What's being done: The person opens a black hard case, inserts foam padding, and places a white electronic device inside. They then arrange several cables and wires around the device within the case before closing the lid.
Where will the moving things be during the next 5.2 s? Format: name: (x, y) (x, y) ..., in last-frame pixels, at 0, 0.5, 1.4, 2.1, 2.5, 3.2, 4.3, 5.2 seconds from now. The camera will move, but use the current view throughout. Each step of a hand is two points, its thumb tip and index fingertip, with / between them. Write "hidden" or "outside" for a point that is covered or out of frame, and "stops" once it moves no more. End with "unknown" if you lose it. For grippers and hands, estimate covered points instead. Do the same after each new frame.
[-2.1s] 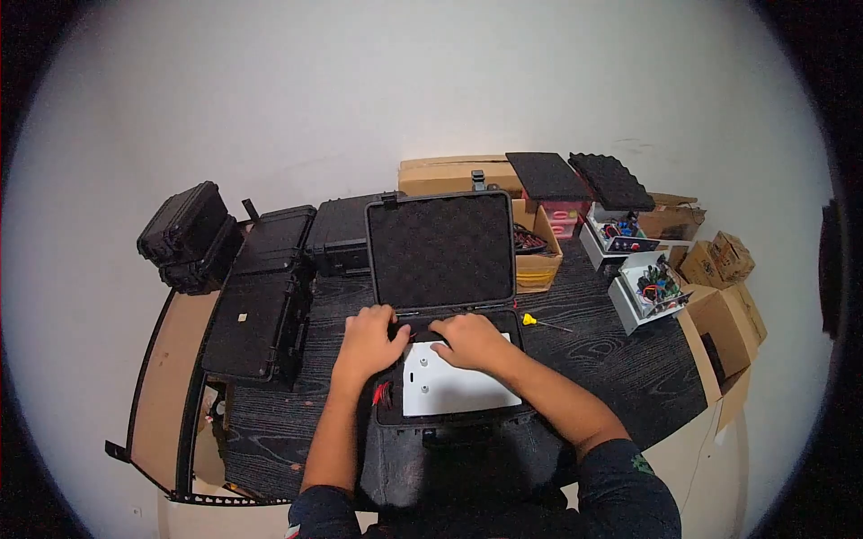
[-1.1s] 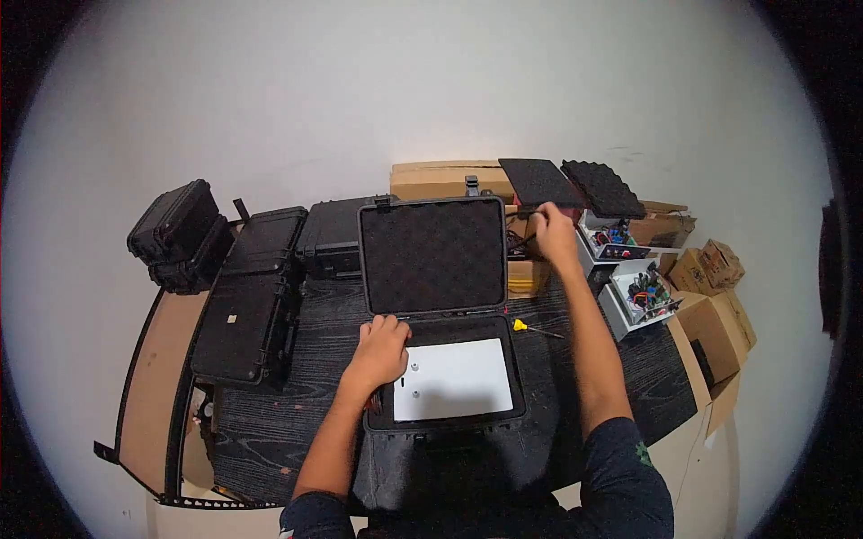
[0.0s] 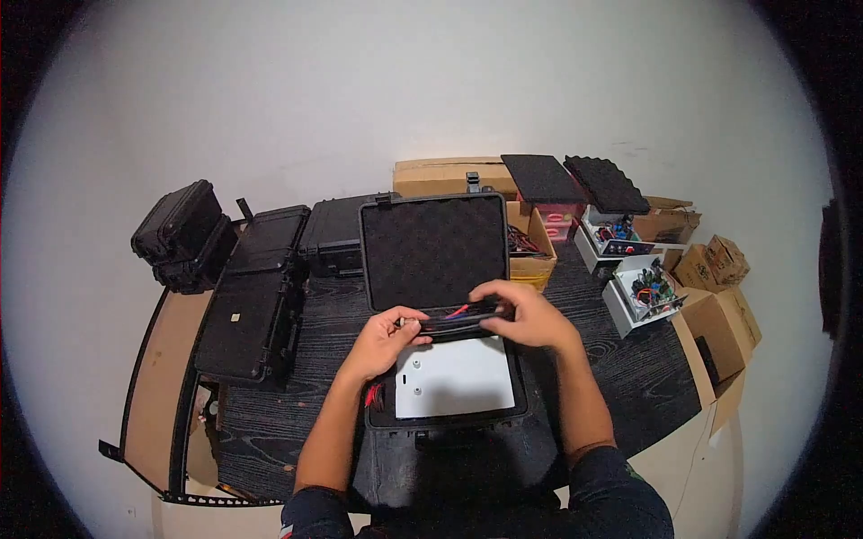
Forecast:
black cable with red and blue leads: (456, 322) (438, 327) (442, 329) stops
black cable with red and blue leads: hidden hidden hidden hidden (541, 195) (543, 235) (545, 217) (546, 209)
left hand: (418, 322)/(426, 318) (411, 328)/(414, 319) (408, 334)/(412, 330) (410, 340)/(425, 335) (409, 342)/(425, 333) (409, 344)/(424, 332) (404, 341)/(402, 330) (408, 334)/(404, 322)
right hand: (483, 324)/(475, 298) (464, 332)/(452, 322) (491, 289)/(495, 287) (504, 219)/(507, 214) (538, 192)/(539, 187) (549, 249)/(556, 241) (555, 224)/(562, 214) (549, 216)/(557, 205)

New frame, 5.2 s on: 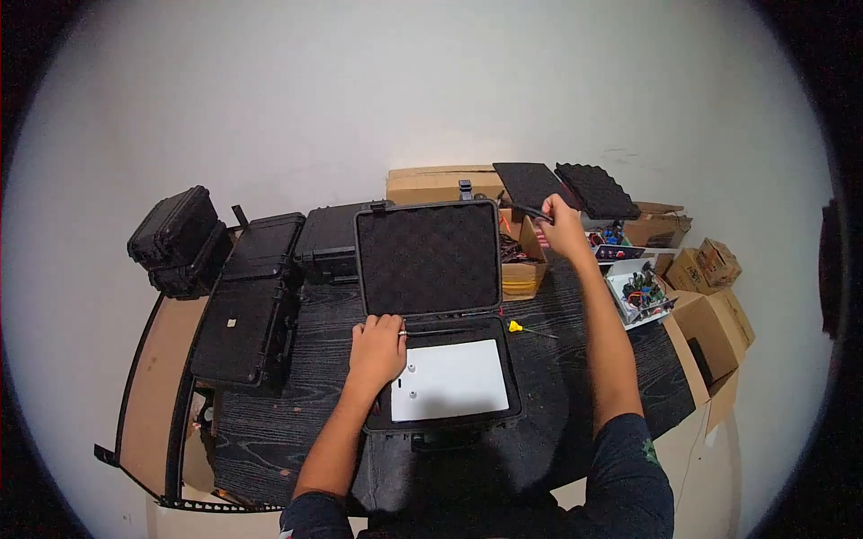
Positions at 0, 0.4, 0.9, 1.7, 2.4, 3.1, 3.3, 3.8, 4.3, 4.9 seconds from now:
black cable with red and blue leads: (537, 216) (515, 223) (517, 225) (551, 211) (561, 212) (564, 226) (553, 264) (552, 289) (547, 269) (562, 325)
right hand: (540, 223)/(547, 212) (511, 226)/(521, 220) (505, 235)/(519, 241) (548, 209)/(564, 216) (568, 215)/(568, 213) (573, 224)/(567, 214) (572, 272)/(562, 263) (553, 288)/(559, 265) (550, 247)/(547, 225) (558, 273)/(562, 252)

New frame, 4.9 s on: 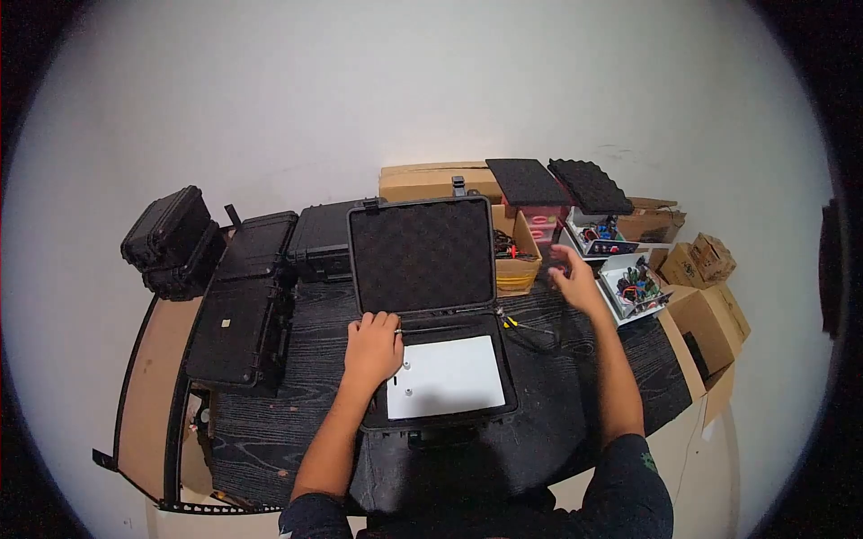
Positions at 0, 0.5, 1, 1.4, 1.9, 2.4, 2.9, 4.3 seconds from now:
black cable with red and blue leads: (557, 321) (552, 337) (534, 332) (525, 324) (555, 290) (559, 242) (472, 292) (415, 324)
left hand: (398, 338)/(395, 325) (398, 337)/(395, 323) (398, 338)/(394, 325) (397, 339)/(397, 332) (408, 345)/(405, 333) (423, 351)/(420, 317) (426, 346)/(425, 305) (394, 334)/(395, 322)
right hand: (552, 268)/(555, 247) (548, 294)/(543, 289) (519, 320)/(534, 318) (507, 339)/(518, 291) (544, 283)/(540, 267) (539, 215)/(534, 199) (470, 285)/(468, 272) (424, 334)/(421, 321)

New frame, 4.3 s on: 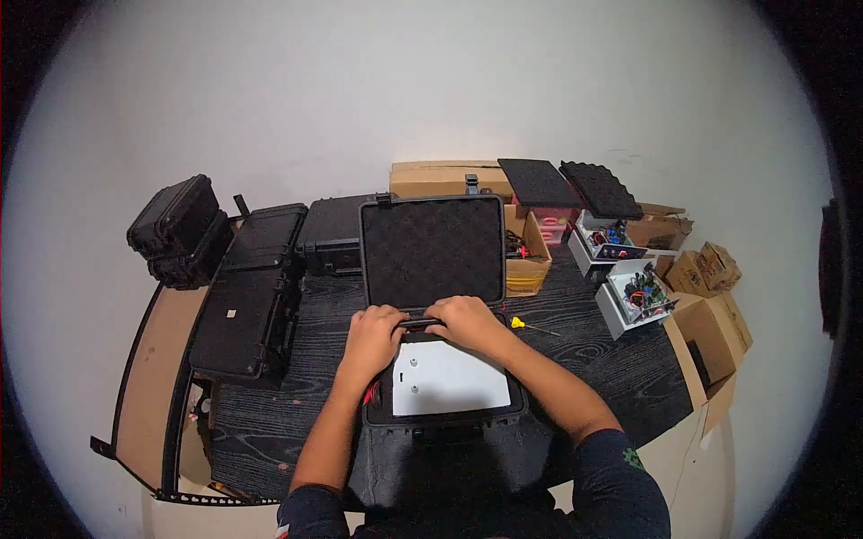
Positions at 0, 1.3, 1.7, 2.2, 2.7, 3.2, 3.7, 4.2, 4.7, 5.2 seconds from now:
black hard case: (434, 310) (434, 310) (434, 310) (434, 310) (434, 310) (434, 310) (434, 310) (435, 313) (438, 323) (437, 366)
black cable with red and blue leads: (423, 322) (444, 320) (444, 319) (434, 325) (443, 329) (443, 329) (446, 325) (449, 325) (442, 326) hidden
left hand: (402, 331)/(403, 319) (397, 334)/(402, 320) (410, 344)/(418, 325) (405, 336)/(418, 325) (404, 333)/(412, 325) (413, 337)/(413, 327) (412, 337)/(413, 330) (420, 342)/(413, 327) (357, 322)/(356, 305) (373, 407)/(354, 368)
right hand: (432, 332)/(429, 319) (491, 324)/(486, 312) (490, 328)/(489, 320) (458, 333)/(445, 324) (475, 323)/(475, 319) (477, 317)/(480, 313) (507, 252)/(512, 249) (509, 217)/(500, 211) (506, 252)/(521, 215) (523, 404)/(513, 377)

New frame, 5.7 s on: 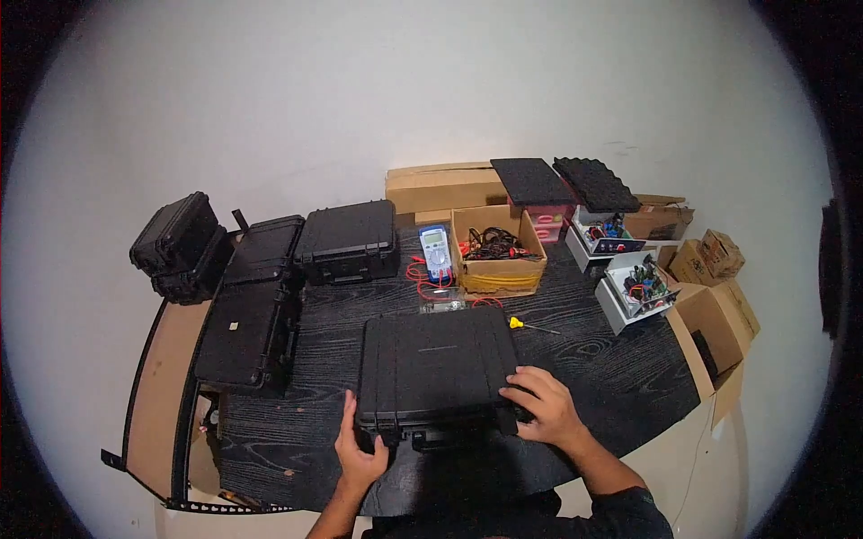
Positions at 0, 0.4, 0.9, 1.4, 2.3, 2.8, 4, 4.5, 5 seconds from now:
left hand: (381, 435)/(349, 396) (402, 445)/(366, 408) (381, 447)/(365, 380) (379, 441)/(360, 368) (407, 450)/(362, 381) (399, 449)/(364, 380) (401, 446)/(373, 392) stops
right hand: (515, 417)/(505, 391) (511, 427)/(502, 400) (506, 425)/(501, 399) (507, 440)/(502, 403) (490, 438)/(517, 380) stops

